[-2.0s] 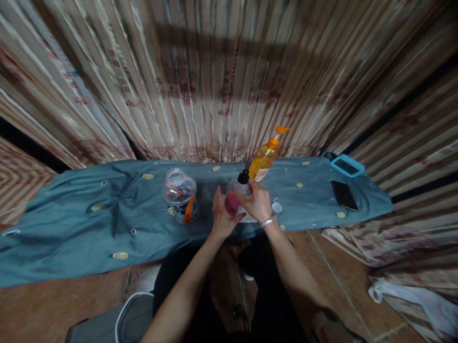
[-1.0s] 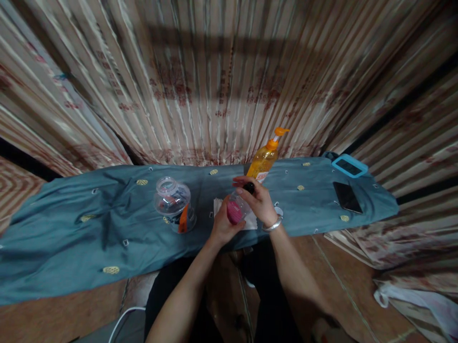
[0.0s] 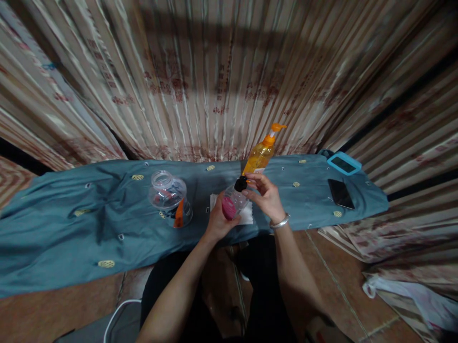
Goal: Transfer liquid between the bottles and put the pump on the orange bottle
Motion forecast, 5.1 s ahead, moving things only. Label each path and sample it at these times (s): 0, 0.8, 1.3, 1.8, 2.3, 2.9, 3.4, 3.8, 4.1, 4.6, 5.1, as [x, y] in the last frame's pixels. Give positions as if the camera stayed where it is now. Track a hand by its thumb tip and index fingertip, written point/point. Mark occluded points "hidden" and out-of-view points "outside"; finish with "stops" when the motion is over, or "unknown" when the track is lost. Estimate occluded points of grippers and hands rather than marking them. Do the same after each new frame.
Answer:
small clear bottle with pink label: [233, 201] [234, 202] [233, 203] [233, 205] [232, 204] [235, 207] [244, 218] [244, 218] [244, 218] [236, 200] [235, 197]
black bottle cap: [241, 184] [268, 178] [262, 207] stops
large clear bottle with orange label: [171, 198] [171, 198] [171, 198] [171, 198] [171, 198] [171, 198] [173, 206] [232, 239] [275, 238] [300, 229] [290, 224]
left hand: [240, 217]/[227, 193] [240, 217]/[227, 192] [242, 219]/[222, 188] [243, 219]/[219, 188] [235, 223]/[214, 195] [183, 222]/[142, 204] [190, 218]/[170, 203] [255, 274]/[238, 238] [296, 280]/[271, 226] [247, 215]/[218, 184] [240, 211]/[226, 189]
right hand: [245, 185]/[244, 175] [264, 182]/[263, 173] [258, 204]/[260, 197] [239, 211]/[244, 195] [232, 205]/[235, 198] [234, 210]/[238, 200] [237, 253]/[238, 238] [283, 257]/[247, 250] [294, 262]/[274, 256] [331, 252]/[306, 239] [318, 241]/[305, 236]

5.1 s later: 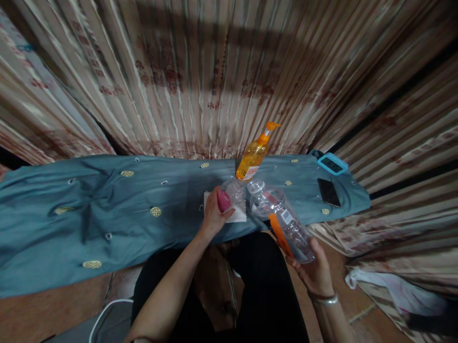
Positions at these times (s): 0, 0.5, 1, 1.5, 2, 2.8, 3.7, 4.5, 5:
large clear bottle with orange label: [282, 221] [289, 222] [291, 222] [293, 222] [298, 224] [300, 226] [302, 231] [298, 244] [302, 244]
right hand: [308, 237]/[296, 233] [316, 237]/[301, 230] [319, 237]/[303, 230] [326, 239]/[310, 231] [332, 250]/[319, 240] [326, 256]/[320, 236] [331, 277]/[334, 243] [311, 294]/[337, 257] [314, 294]/[342, 262]

